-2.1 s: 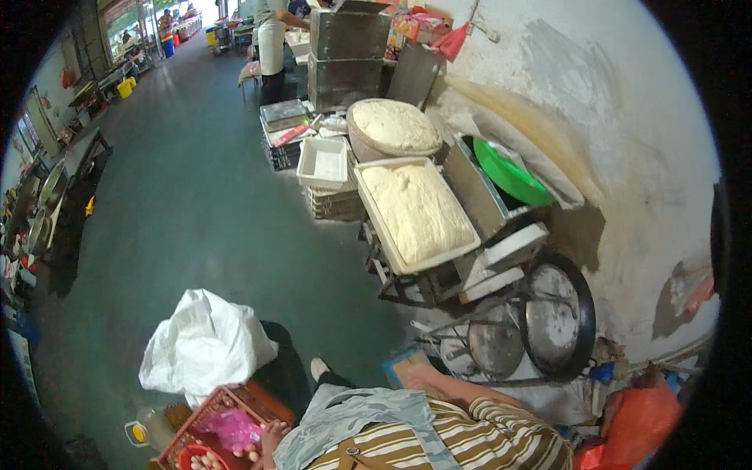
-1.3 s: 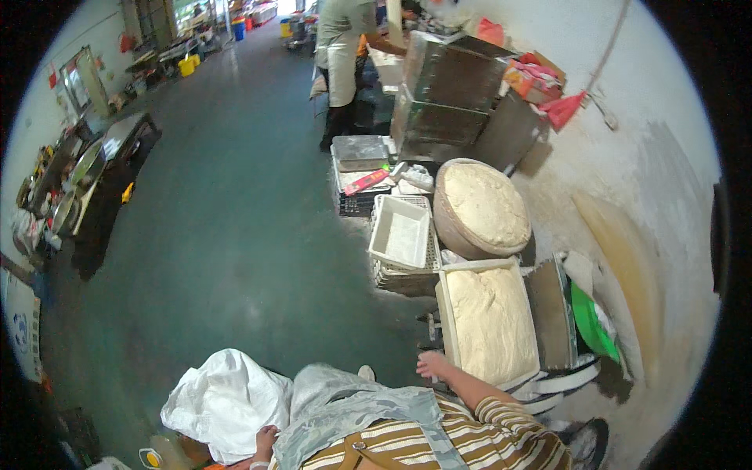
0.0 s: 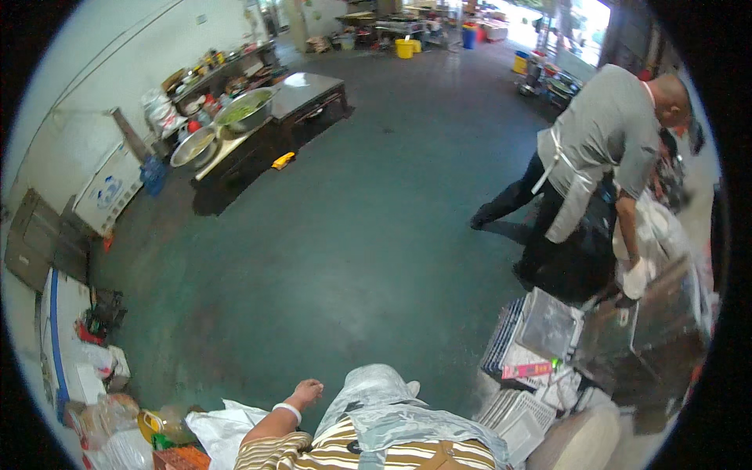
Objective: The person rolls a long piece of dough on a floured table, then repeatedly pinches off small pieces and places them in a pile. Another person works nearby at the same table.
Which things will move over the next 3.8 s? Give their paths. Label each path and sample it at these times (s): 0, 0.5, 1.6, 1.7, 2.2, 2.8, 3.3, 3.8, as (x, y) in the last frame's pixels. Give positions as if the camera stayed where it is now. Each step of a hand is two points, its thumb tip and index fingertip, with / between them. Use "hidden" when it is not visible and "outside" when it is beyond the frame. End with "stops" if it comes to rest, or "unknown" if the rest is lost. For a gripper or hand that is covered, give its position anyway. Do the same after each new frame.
woven stool with red straps: (559, 196) (559, 196) (559, 196) (559, 196) (559, 196) (571, 188) (576, 183) (604, 177)
left hand: (323, 385)/(323, 385) (347, 319)/(345, 322) (455, 207)/(455, 209) (464, 200)/(463, 201) (527, 175)/(524, 177) (574, 202)/(571, 203) (584, 211)/(580, 211) (621, 195)/(622, 196)
right hand: (466, 437)/(472, 433) (492, 322)/(494, 330) (538, 296)/(535, 298) (540, 292)/(536, 295) (565, 271)/(563, 275) (604, 276)/(600, 281) (614, 265)/(612, 274) (614, 251)/(619, 261)

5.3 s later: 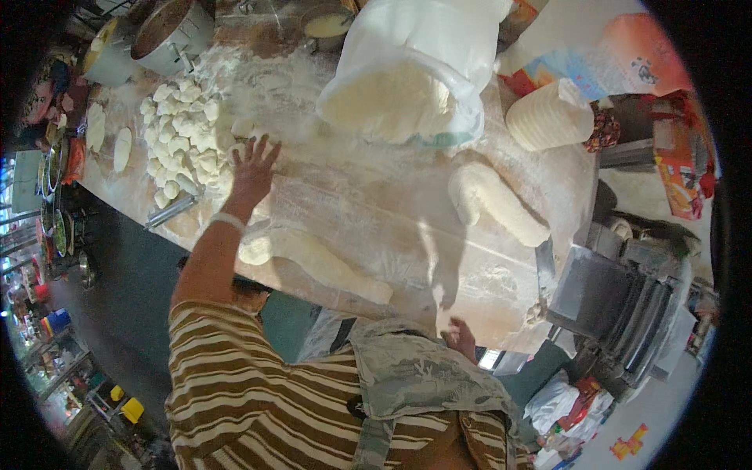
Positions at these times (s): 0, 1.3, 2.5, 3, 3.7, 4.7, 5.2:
long dough log: (315, 258) (315, 258) (315, 258) (315, 258) (315, 258) (425, 291) (428, 278)
left hand: (280, 178)/(285, 151) (340, 287)/(327, 250) (342, 297)/(321, 258) (348, 286)/(339, 255) (347, 268)/(341, 246) (420, 300)/(437, 280) (425, 285)/(437, 254)
right hand: (442, 334)/(450, 322) (457, 378)/(457, 376) (427, 359)/(430, 353) (456, 320)/(461, 313) (448, 314)/(459, 306) (435, 308)/(448, 292) (445, 293)/(459, 275)

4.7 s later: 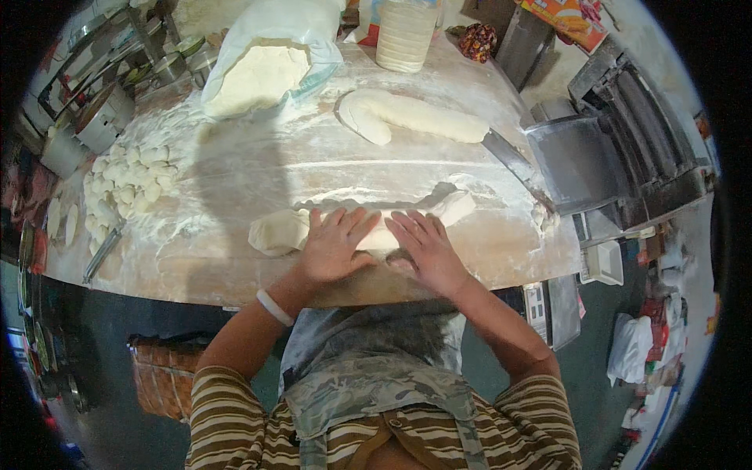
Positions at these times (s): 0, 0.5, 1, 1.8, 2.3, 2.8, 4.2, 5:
long dough log: (367, 230) (364, 215) (360, 228) (313, 235) (330, 236) (326, 227) (340, 240) (315, 238)
left hand: (372, 254)/(375, 210) (366, 230)/(357, 179) (359, 257)/(352, 206) (273, 253)/(269, 225) (317, 262)/(312, 223) (300, 231)/(294, 202) (333, 263)/(335, 226) (317, 259)/(318, 229)
right hand: (399, 256)/(396, 214) (398, 225)/(396, 187) (406, 249)/(402, 209) (340, 250)/(331, 220) (367, 248)/(357, 212) (386, 229)/(381, 197) (385, 260)/(384, 221) (331, 252)/(320, 217)

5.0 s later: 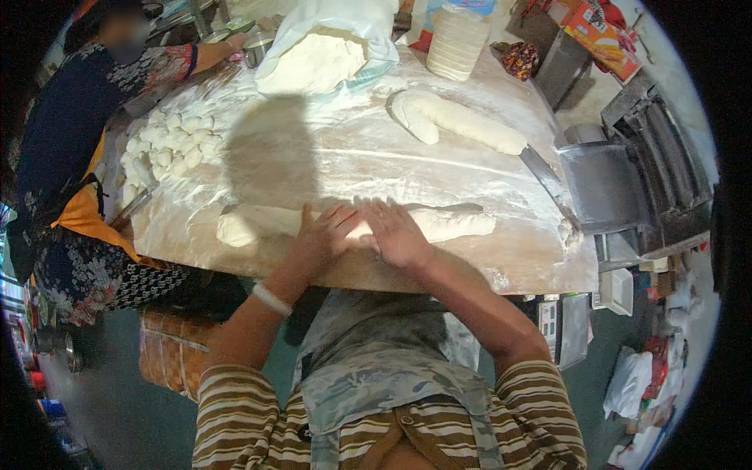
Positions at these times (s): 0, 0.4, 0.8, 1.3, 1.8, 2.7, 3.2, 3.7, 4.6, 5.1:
long dough log: (356, 224) (342, 223) (346, 227) (345, 225) (350, 211) (331, 238) (324, 230) (324, 235) (308, 239) (307, 242)
left hand: (355, 245)/(360, 216) (262, 232)/(268, 213) (313, 246)/(313, 217) (368, 242)/(374, 213) (336, 227)/(334, 188) (317, 263)/(303, 225) (407, 230)/(396, 200) (399, 257)/(398, 215) (377, 247)/(376, 222) (411, 261)/(415, 225)
right hand: (370, 239)/(364, 205) (399, 244)/(398, 210) (420, 231)/(416, 207) (390, 235)/(391, 201) (402, 227)/(414, 178) (426, 251)/(423, 206) (426, 221)/(425, 185) (432, 249)/(432, 216) (436, 238)/(430, 213) (440, 250)/(438, 228)

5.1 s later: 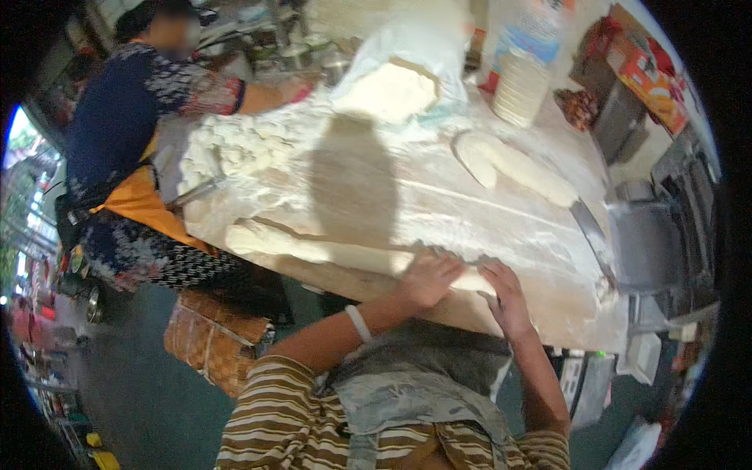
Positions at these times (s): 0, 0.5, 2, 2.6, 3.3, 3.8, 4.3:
long dough log: (358, 258) (355, 255) (348, 256) (331, 252) (338, 254) (330, 253) (328, 250)
small dough piece: hidden hidden (462, 248) (443, 223) (389, 190) stops
small dough piece: hidden hidden hidden hidden (447, 244) (469, 232) hidden
left hand: (452, 293)/(461, 260) (477, 277)/(479, 257) (443, 268)/(444, 243) (453, 264)/(447, 247) (425, 265)/(421, 243) (435, 258)/(430, 243) (401, 260)/(398, 235)
right hand: (480, 286)/(482, 265) (491, 259)/(491, 250) (446, 242)/(452, 237) (456, 208)/(447, 210) (427, 237)/(434, 233) (453, 216)/(450, 217) (444, 209)/(434, 208)

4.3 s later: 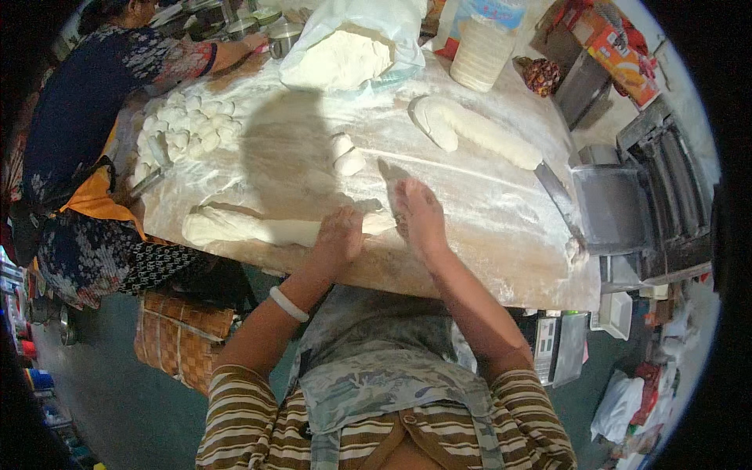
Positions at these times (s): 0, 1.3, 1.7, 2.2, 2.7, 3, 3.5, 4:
long dough log: (288, 230) (293, 231) (316, 234) (301, 231) (314, 231) (327, 232) (309, 229) (314, 232)
small dough piece: hidden hidden (409, 212) (417, 197) (368, 176) (368, 176) (368, 176) hidden
small dough piece: hidden hidden hidden hidden hidden (408, 215) (406, 180) hidden
left hand: (365, 234)/(360, 208) (364, 236)/(356, 213) (385, 236)/(379, 212) (397, 235)/(389, 215) (377, 237)/(371, 212) (385, 234)/(380, 218) (397, 218)/(397, 202) (295, 242)/(297, 211)
right hand: (409, 179)/(397, 178) (400, 192)/(393, 192) (391, 205)/(396, 203) (405, 177)/(393, 179) (393, 207)/(390, 203) (391, 210)/(396, 203) (396, 165)/(382, 163) (346, 240)/(339, 210)

